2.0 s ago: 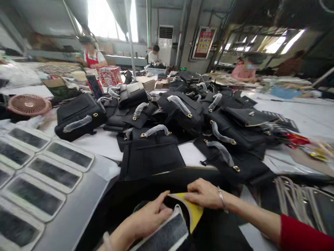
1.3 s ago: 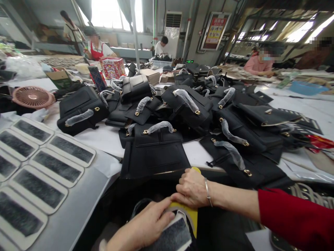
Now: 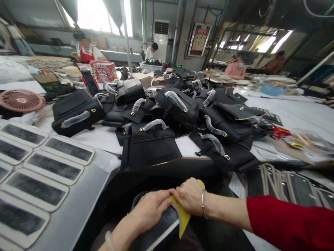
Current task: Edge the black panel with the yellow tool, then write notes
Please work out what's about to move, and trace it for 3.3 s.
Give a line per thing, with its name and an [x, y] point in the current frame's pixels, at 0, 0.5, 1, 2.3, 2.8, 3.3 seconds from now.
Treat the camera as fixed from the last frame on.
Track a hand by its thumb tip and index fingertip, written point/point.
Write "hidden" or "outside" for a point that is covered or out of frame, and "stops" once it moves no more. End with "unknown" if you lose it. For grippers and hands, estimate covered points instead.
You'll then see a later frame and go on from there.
yellow forked edging tool: [186, 206] [189, 189] [184, 186] [130, 217] [106, 230] [102, 233]
black bag with white-edged panel: [159, 229] [158, 221] [161, 222] [134, 245] hidden hidden
left hand: [172, 198]/[175, 205] [172, 195]/[177, 201] [174, 191]/[175, 202] [115, 221]/[122, 211] unknown
right hand: [171, 189]/[180, 197] [188, 178]/[186, 197] [174, 188]/[174, 191] [114, 219]/[126, 214] [84, 250]/[103, 227] outside/[96, 235]

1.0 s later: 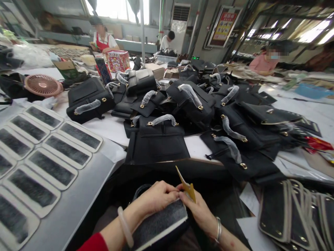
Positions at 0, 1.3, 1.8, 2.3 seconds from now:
yellow forked edging tool: [189, 190] [130, 212] [106, 220] [102, 222]
black bag with white-edged panel: [161, 224] [132, 238] hidden hidden
left hand: [178, 194]/[178, 206] [116, 212]/[124, 202] unknown
right hand: [179, 192]/[178, 193] [115, 211]/[127, 207] [85, 235]/[104, 216] [79, 250]/[97, 223]

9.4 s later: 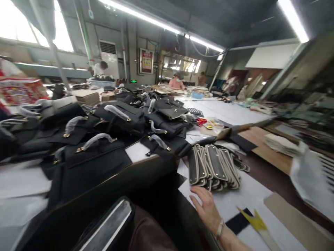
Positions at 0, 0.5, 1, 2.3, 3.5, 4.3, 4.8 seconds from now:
handwritten paper note: [183, 169] [183, 169] [183, 169] hidden [220, 213] stops
white pen: hidden hidden hidden [250, 208] [259, 228] [253, 237] [254, 234]
right hand: [191, 194]/[190, 191] [191, 137]/[191, 133] [191, 139]/[192, 138] [255, 193]/[250, 206] [246, 216]/[241, 216] [240, 223]/[237, 226] [241, 221]/[237, 224]

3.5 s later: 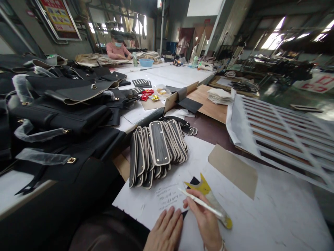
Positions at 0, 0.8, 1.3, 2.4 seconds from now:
white pen: [201, 204] [197, 215] stops
left hand: outside/[184, 218] [182, 232]/[182, 213] [185, 238]/[181, 213] [189, 250]/[182, 213]
right hand: [189, 198]/[186, 195] [185, 206]/[183, 208] [184, 206]/[182, 208] [184, 203]/[183, 207]

